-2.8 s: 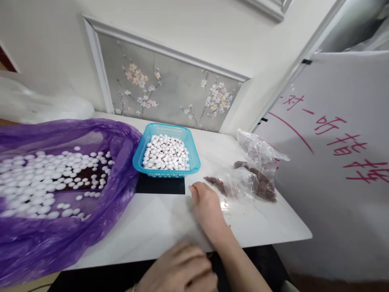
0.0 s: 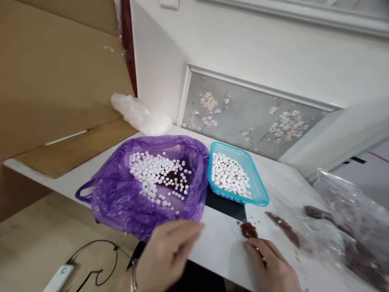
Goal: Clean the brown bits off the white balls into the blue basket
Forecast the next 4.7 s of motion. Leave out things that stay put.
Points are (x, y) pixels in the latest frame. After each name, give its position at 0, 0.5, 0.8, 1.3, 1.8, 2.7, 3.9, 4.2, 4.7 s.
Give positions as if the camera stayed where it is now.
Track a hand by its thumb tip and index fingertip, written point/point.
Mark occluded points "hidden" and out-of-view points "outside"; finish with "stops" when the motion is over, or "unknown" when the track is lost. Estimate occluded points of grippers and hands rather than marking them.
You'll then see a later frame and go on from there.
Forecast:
small white ball: hidden hidden hidden (210, 204) (249, 233) (247, 235) (238, 230) (234, 222) (245, 228)
left hand: (188, 233)/(202, 227) (169, 187)/(176, 187) (184, 194)/(180, 195) (208, 203)/(205, 200) (245, 227)/(244, 228) (244, 229)/(242, 237) (241, 231)/(236, 226) (232, 219)/(230, 220) (245, 224)/(241, 224)

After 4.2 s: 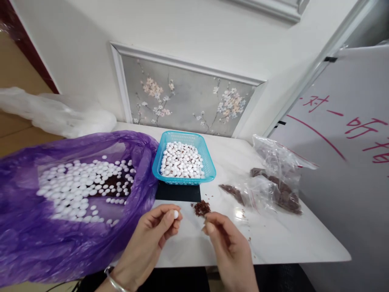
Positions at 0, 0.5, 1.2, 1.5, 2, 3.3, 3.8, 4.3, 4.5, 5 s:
purple plastic bag of white balls: (76, 199) (76, 199) (76, 199) (76, 199) (87, 211) (87, 217) (79, 213) (72, 215) (77, 211) (71, 214)
left hand: (172, 212)/(174, 213) (178, 213)/(180, 214) (183, 163)/(174, 146) (98, 190)/(104, 181) (72, 194)/(73, 188) (57, 169)/(56, 167) unknown
right hand: (204, 223)/(200, 219) (207, 219)/(200, 218) (209, 221)/(204, 223) (207, 222)/(204, 219) (139, 264)/(106, 241) (136, 254)/(119, 233) (133, 252)/(118, 232) (134, 250)/(119, 232) stops

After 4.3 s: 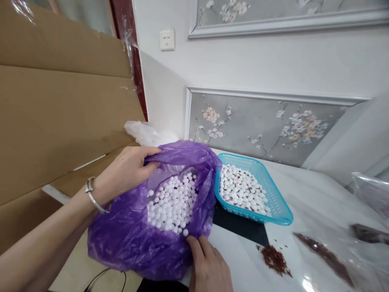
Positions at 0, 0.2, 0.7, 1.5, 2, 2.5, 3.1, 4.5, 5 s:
purple plastic bag of white balls: (158, 207) (159, 204) (155, 206) (156, 206) (152, 201) stops
small white ball: hidden hidden hidden hidden hidden (190, 205) (264, 258) (254, 252) (251, 248)
left hand: (154, 161)/(156, 164) (154, 163)/(156, 164) (152, 161)/(159, 155) (141, 224)/(139, 230) (164, 206)/(172, 206) (185, 208)/(187, 205) (256, 257)/(253, 249) (250, 251)/(246, 246) (248, 249)/(244, 244)

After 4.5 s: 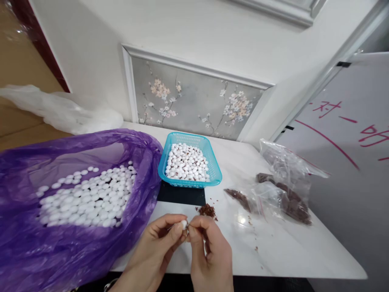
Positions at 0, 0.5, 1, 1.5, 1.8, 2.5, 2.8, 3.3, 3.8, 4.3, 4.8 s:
small white ball: (184, 225) (182, 221) (179, 220) (179, 219) (190, 183) hidden hidden hidden hidden hidden hidden
small white ball: hidden hidden hidden hidden hidden hidden hidden (157, 225) (175, 221) (174, 227) (175, 229)
left hand: (179, 225)/(178, 221) (179, 223)/(177, 220) (177, 224)/(174, 213) (180, 222)/(176, 214) (186, 185)/(188, 177) (104, 199)/(116, 194) (107, 200)/(120, 195) (150, 230)/(151, 218) (169, 221)/(171, 216) (169, 223)/(169, 231) (171, 229)/(169, 225)
right hand: (189, 226)/(182, 236) (187, 227)/(177, 234) (206, 228)/(200, 227) (215, 223)/(210, 219) (209, 219)/(204, 211) (212, 218)/(208, 217) (213, 219)/(213, 220) (182, 240)/(182, 242) (181, 240)/(184, 244) (174, 238)/(175, 239) (177, 237)/(178, 244)

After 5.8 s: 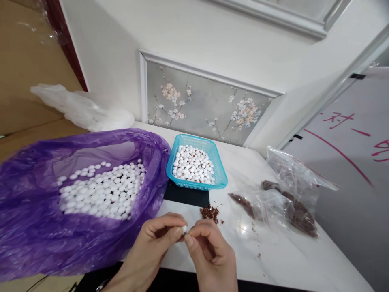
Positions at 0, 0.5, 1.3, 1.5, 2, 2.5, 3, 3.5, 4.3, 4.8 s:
small white ball: (184, 230) (186, 233) (180, 218) (192, 190) hidden hidden hidden hidden hidden hidden
small white ball: hidden hidden hidden hidden hidden hidden (150, 210) (177, 225) (178, 231) (179, 232)
left hand: (181, 229)/(179, 231) (181, 232)/(183, 234) (179, 220)/(176, 213) (191, 192)/(191, 186) (142, 181)/(150, 179) (118, 206)/(129, 207) (144, 206)/(145, 207) (171, 218)/(173, 226) (174, 227)/(173, 229) (177, 231)/(175, 234)
right hand: (183, 234)/(183, 240) (184, 233)/(187, 236) (229, 220)/(226, 216) (221, 222)/(216, 219) (224, 222)/(221, 225) (224, 226)/(220, 227) (199, 236)/(199, 238) (179, 238)/(179, 238) (176, 237)/(179, 239) (175, 232)/(179, 237)

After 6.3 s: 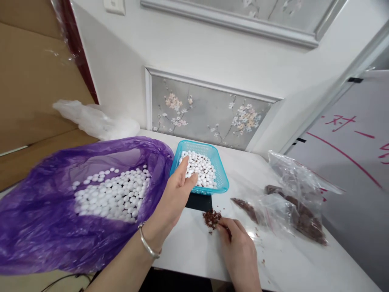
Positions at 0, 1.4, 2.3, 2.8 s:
small white ball: hidden (175, 219) (181, 226) (184, 230)
left hand: (192, 173)/(183, 158) (169, 217)/(169, 214) (179, 230)/(180, 223) (180, 235)/(183, 229)
right hand: (216, 224)/(211, 225) (193, 235)/(192, 235) (186, 235)/(185, 240) (186, 235)/(185, 241)

